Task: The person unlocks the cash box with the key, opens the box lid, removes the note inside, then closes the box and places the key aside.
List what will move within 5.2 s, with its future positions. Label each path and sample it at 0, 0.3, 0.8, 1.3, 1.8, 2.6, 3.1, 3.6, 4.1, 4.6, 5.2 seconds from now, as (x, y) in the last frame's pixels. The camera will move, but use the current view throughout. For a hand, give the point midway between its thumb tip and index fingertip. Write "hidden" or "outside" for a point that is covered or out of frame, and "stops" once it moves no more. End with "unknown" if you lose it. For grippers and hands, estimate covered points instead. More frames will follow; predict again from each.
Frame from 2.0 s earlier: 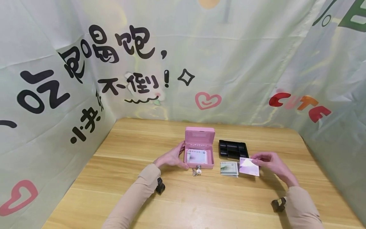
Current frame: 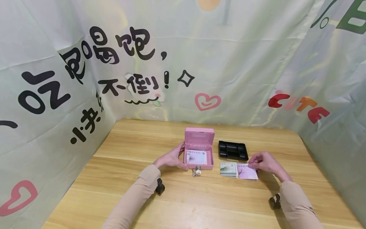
right hand: (254, 168) (254, 168) (255, 165) (251, 163) (244, 161) (226, 159) (210, 160) (202, 156) (200, 156) stops

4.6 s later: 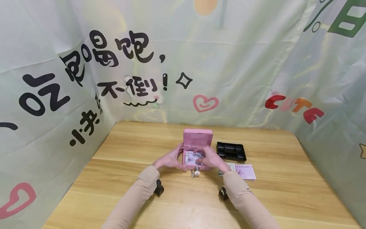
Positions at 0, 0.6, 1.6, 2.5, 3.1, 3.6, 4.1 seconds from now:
blue banknote: (194, 158) (195, 158) (196, 157) (199, 157) (204, 153) (218, 154) (235, 156)
right hand: (198, 159) (198, 158) (200, 156) (205, 153) (212, 150) (226, 150) (243, 150)

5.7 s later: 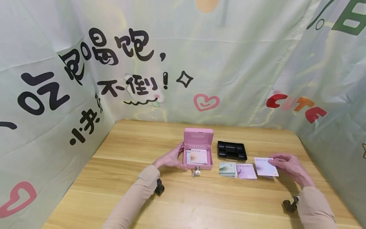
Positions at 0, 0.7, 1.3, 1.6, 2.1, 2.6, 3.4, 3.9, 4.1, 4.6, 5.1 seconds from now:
right hand: (273, 161) (272, 165) (273, 165) (273, 165) (273, 165) (275, 161) (246, 152) (224, 152) (217, 152) (204, 152) (201, 152)

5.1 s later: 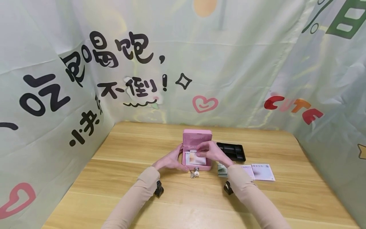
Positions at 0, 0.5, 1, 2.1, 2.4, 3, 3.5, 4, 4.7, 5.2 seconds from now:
right hand: (200, 153) (198, 154) (198, 155) (199, 156) (198, 158) (198, 157) (199, 156) (200, 154) (204, 153) (206, 149)

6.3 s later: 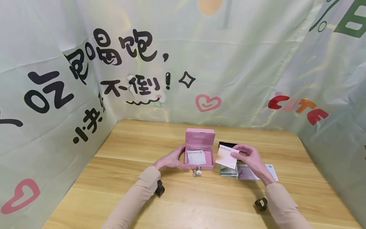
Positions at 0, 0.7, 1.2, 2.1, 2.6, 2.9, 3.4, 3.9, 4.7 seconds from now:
orange-pink banknote: (227, 156) (252, 159) (267, 160) (284, 165) (287, 169) (288, 171) stops
right hand: (235, 153) (261, 155) (276, 155) (291, 160) unknown

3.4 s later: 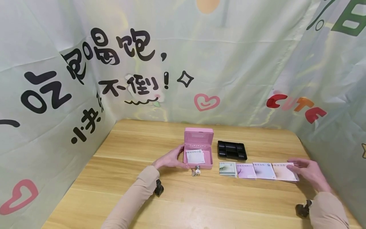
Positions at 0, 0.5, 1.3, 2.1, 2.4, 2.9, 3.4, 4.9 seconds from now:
right hand: (292, 165) (294, 161) (233, 151) (204, 154) (200, 155) stops

